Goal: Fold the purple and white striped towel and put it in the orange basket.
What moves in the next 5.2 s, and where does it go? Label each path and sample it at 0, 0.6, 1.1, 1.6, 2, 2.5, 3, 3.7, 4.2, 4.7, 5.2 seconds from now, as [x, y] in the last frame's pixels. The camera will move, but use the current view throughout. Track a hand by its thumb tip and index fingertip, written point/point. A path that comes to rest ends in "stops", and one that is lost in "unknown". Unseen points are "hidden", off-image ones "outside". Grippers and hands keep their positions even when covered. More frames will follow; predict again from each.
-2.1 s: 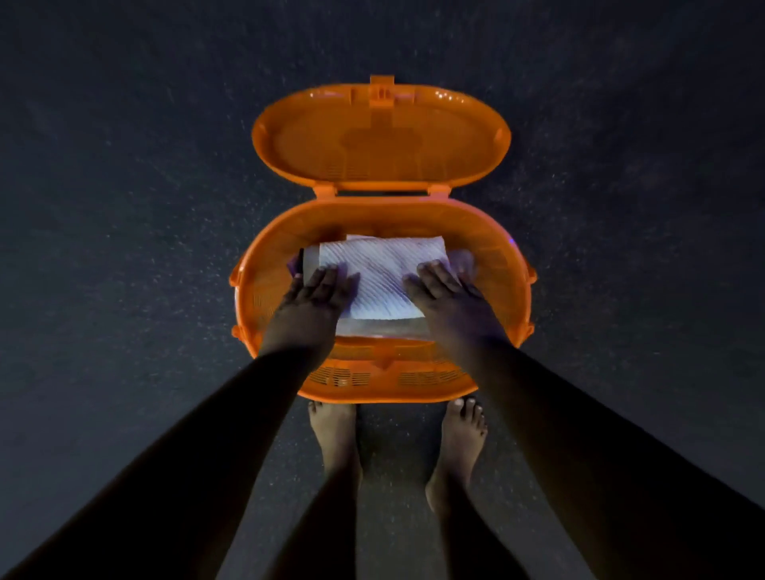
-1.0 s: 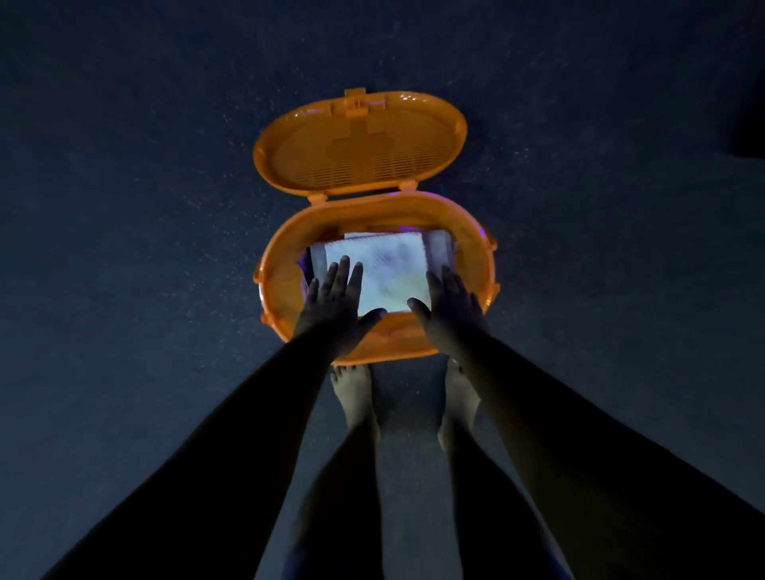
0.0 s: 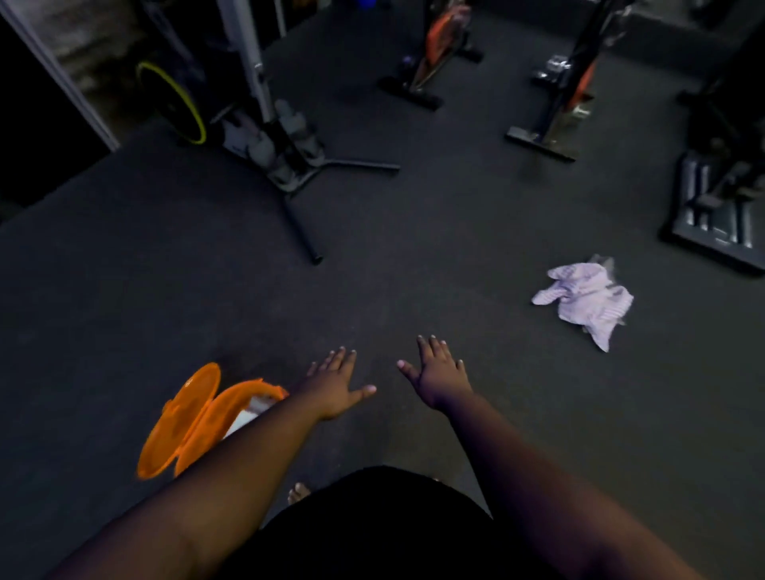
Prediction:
purple and white striped towel: [589, 300] [589, 300] [589, 300] [589, 300] [589, 300] [589, 300] [585, 292] [665, 222] [679, 246] [658, 313] [686, 399]
left hand: [375, 385]/[351, 347] [580, 340]/[544, 297] [641, 270]/[618, 246] [700, 231]/[653, 225] [666, 234]/[644, 222] [606, 263]/[589, 256] [581, 285]/[567, 276] [682, 219]/[642, 213] [710, 225]/[643, 231] [717, 344]/[642, 369] [642, 451]/[601, 486]
right hand: [400, 359]/[423, 334] [602, 337]/[624, 327] [667, 288]/[689, 291] [706, 261]/[719, 266] [689, 249]/[697, 253] [622, 277]/[624, 285] [602, 294]/[605, 298] [685, 220]/[691, 222] [679, 204]/[668, 209] [656, 271]/[644, 274] [681, 336]/[700, 339]

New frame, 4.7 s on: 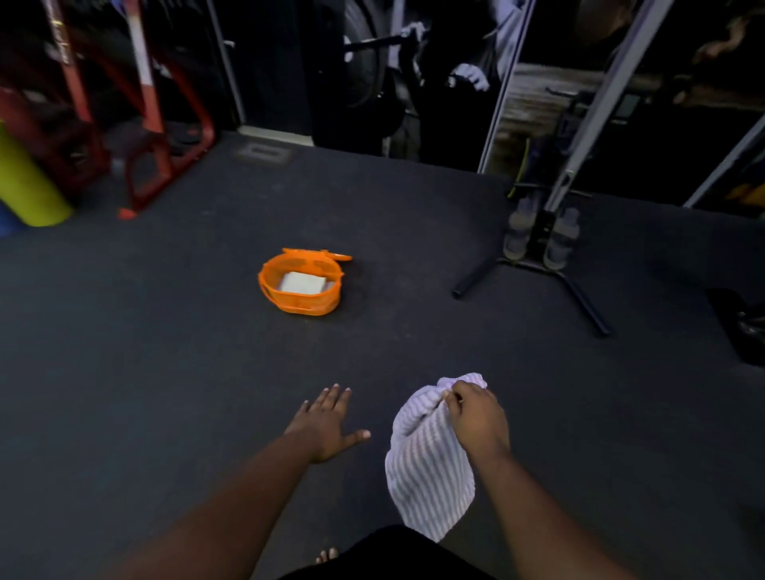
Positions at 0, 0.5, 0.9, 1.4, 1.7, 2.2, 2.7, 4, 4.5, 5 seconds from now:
purple and white striped towel: [430, 457] [304, 363] [277, 296] [226, 277] [220, 261] [234, 249] [234, 229] [259, 215] [249, 241] [244, 233]
left hand: [367, 425]/[340, 382] [269, 370]/[248, 352] [237, 295]/[234, 305] [210, 206]/[221, 212] [212, 244]/[214, 231] [189, 212]/[184, 212] [204, 160]/[210, 173] [224, 199]/[222, 216] [207, 213]/[203, 212] [205, 179]/[197, 185]
right hand: [447, 388]/[446, 388] [323, 281]/[322, 292] [302, 202]/[302, 214] [216, 239]/[219, 232] [222, 213]/[228, 219] [268, 178]/[272, 196] [243, 182]/[273, 178] [255, 113]/[259, 126] [267, 174]/[267, 179] [240, 189]/[253, 167]

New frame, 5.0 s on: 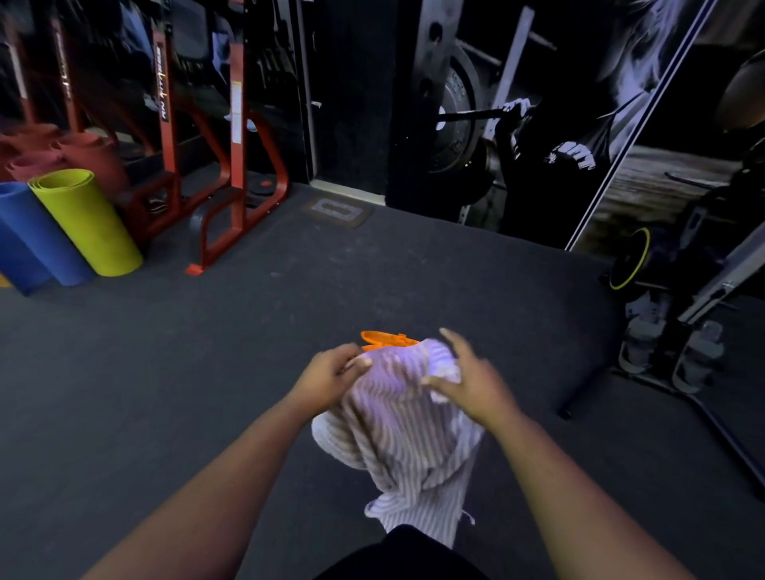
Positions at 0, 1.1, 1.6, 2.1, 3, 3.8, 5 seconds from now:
purple and white striped towel: [404, 428] [406, 424] [400, 441] [398, 455] [398, 455] [400, 380] [423, 334]
left hand: [372, 364]/[362, 375] [329, 375]/[316, 383] [368, 368]/[376, 372] [392, 382]/[393, 390] [399, 390]/[400, 383] [310, 286]/[316, 288] [349, 251]/[367, 261]
right hand: [423, 384]/[435, 342] [453, 358]/[462, 371] [436, 368]/[423, 357] [395, 387]/[400, 373] [394, 385]/[396, 379] [511, 309]/[521, 318] [552, 265]/[543, 260]

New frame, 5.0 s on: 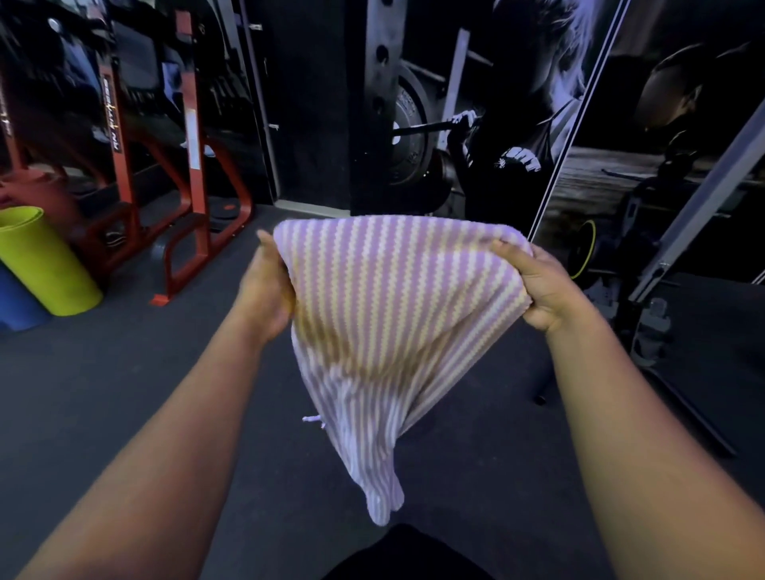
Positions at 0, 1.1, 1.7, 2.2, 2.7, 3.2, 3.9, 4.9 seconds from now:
purple and white striped towel: [385, 323] [373, 375] [347, 370] [360, 363] [386, 364] [385, 374] [391, 361] [381, 369]
left hand: [310, 253]/[328, 262] [317, 281]/[336, 284] [338, 291]/[343, 280] [263, 252]/[277, 256] [332, 319]/[332, 330] [310, 293]/[306, 305] [318, 298]/[316, 304] [300, 306]/[291, 305]
right hand: [489, 248]/[483, 246] [426, 351]/[425, 349] [401, 374]/[397, 381] [444, 278]/[430, 278] [463, 292]/[455, 294] [479, 304]/[476, 303] [479, 299]/[472, 302] [482, 316]/[484, 315]

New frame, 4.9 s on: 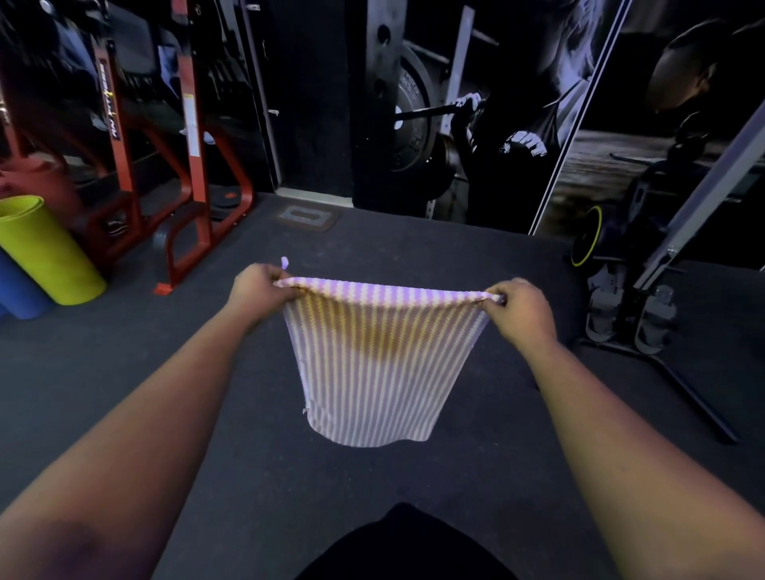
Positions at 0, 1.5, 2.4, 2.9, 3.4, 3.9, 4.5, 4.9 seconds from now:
purple and white striped towel: [382, 356] [375, 357] [387, 356] [392, 320] [353, 351] [335, 376] [363, 345] [368, 344]
left hand: [300, 293]/[290, 292] [302, 295]/[308, 298] [308, 328]/[304, 289] [289, 258]/[289, 262] [267, 308]/[272, 314] [278, 389]/[277, 337] [318, 347]/[321, 333] [332, 347]/[341, 339]
right hand: [485, 302]/[487, 302] [462, 324]/[458, 323] [469, 341]/[466, 312] [465, 313]/[472, 299] [443, 314]/[446, 329] [396, 390]/[409, 351] [405, 359]/[409, 346] [405, 363]/[402, 357]

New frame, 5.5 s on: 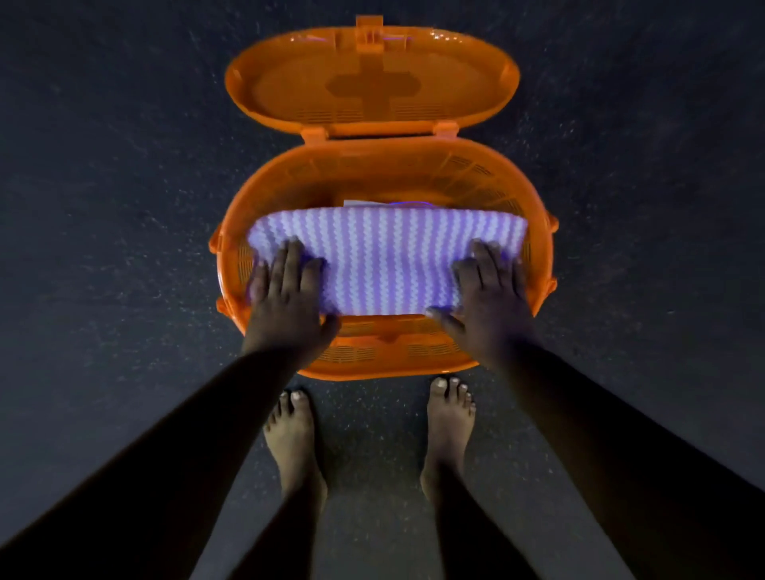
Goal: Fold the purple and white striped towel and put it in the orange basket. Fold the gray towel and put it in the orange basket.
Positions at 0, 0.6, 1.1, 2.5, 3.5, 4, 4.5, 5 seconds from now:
purple and white striped towel: [387, 259] [383, 254] [408, 252] [408, 252] hidden hidden hidden hidden
left hand: [336, 311]/[319, 255] [384, 278]/[352, 226] [382, 273]/[355, 220] unknown
right hand: [434, 304]/[459, 261] [395, 272]/[425, 216] [397, 266]/[428, 215] unknown

